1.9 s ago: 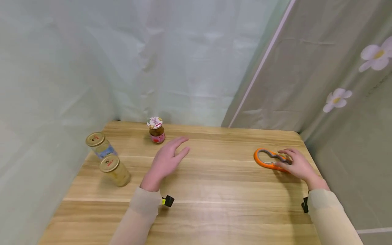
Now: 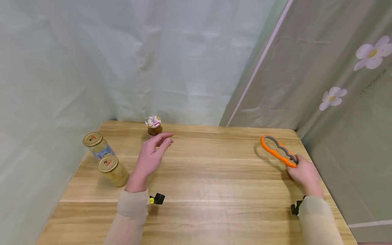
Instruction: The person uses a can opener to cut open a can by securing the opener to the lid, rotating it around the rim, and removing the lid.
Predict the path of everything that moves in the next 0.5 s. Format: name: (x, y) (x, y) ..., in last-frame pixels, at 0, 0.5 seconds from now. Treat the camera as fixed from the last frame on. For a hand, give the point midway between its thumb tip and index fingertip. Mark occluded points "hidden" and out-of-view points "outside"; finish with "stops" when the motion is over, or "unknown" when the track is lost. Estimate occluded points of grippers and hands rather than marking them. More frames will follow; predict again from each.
orange and gray jar opener: (281, 153) (284, 137)
right hand: (285, 163) (280, 145)

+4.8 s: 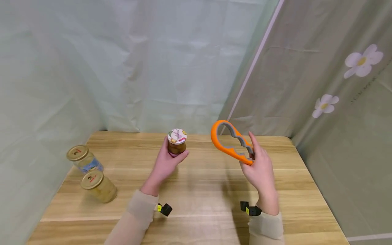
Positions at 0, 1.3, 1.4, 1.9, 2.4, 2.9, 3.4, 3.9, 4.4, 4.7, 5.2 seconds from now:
orange and gray jar opener: (236, 144) (201, 147) (198, 147) (196, 146) (194, 149) (190, 148) (189, 148) (188, 148) (189, 151) (192, 153) (193, 154)
small jam jar with pink label: (177, 146) (189, 158) (189, 159) (189, 157) (187, 161) (184, 160) (183, 160) (181, 159) (186, 164) (189, 167) (191, 168)
white patterned jar lid: (177, 136) (193, 146) (194, 146) (194, 145) (193, 148) (189, 148) (188, 147) (187, 147) (188, 150) (191, 152) (193, 154)
left hand: (175, 142) (192, 154) (193, 154) (191, 154) (192, 155) (188, 154) (187, 154) (184, 158) (187, 163) (190, 166) (191, 162)
right hand: (240, 147) (211, 143) (209, 143) (206, 144) (203, 146) (195, 146) (200, 153) (201, 157) (203, 156) (207, 156) (207, 156)

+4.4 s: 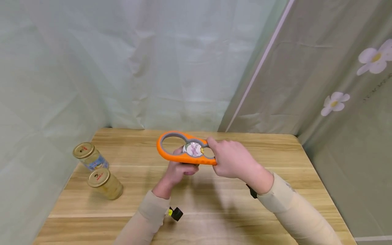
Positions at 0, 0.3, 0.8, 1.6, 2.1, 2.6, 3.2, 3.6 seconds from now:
orange and gray jar opener: (195, 150) (198, 152) (199, 153) (200, 154) (205, 149) (227, 151) (251, 150) (253, 149)
small jam jar with pink label: (192, 163) (196, 166) (197, 167) (197, 167) (196, 163) (194, 158) (193, 157) (197, 155)
white patterned jar lid: (194, 149) (197, 151) (199, 153) (199, 154) (205, 147) (227, 150) (252, 150) (254, 148)
right hand: (209, 156) (213, 155) (213, 155) (212, 156) (218, 157) (233, 168) (253, 167) (255, 167)

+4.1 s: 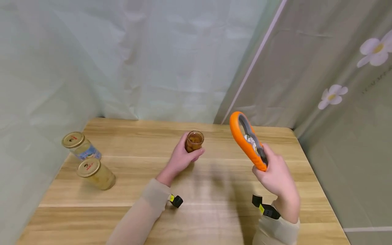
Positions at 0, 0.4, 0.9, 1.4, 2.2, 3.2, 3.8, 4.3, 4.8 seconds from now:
orange and gray jar opener: (250, 143) (250, 143) (251, 144) (250, 143) (245, 146) (242, 149) (234, 152) (224, 158) (217, 163)
small jam jar with pink label: (194, 143) (202, 138) (217, 134) (224, 133) (223, 134) stops
white patterned jar lid: (251, 142) (251, 143) (251, 143) (251, 143) (246, 145) (243, 149) (235, 152) (224, 158) (218, 162)
left hand: (195, 142) (204, 138) (218, 134) (224, 134) (216, 130) (168, 133) (194, 151) (203, 157) (207, 160)
right hand: (251, 161) (251, 161) (251, 161) (251, 159) (249, 162) (246, 164) (240, 166) (231, 168) (222, 169)

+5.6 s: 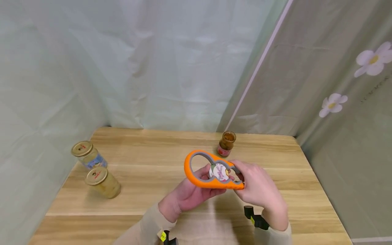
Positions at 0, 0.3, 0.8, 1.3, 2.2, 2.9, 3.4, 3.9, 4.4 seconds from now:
orange and gray jar opener: (219, 172) (219, 172) (219, 174) (217, 176) (217, 171) (240, 161) (248, 157) (247, 157) (250, 155)
white patterned jar lid: (220, 172) (220, 172) (220, 174) (218, 175) (214, 173) (210, 165) (215, 167) (219, 166) (222, 164)
left hand: (212, 167) (213, 168) (211, 170) (210, 171) (208, 170) (205, 162) (212, 168) (218, 165) (218, 165)
right hand: (224, 176) (225, 178) (226, 181) (223, 181) (220, 172) (243, 164) (251, 162) (250, 161) (256, 160)

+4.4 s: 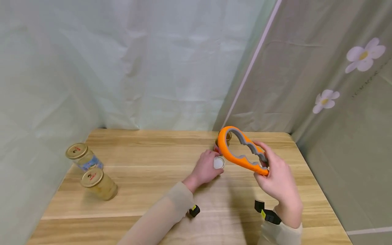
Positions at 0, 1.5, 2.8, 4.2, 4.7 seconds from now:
left hand: (215, 163) (221, 162) (221, 163) (221, 168) (221, 166)

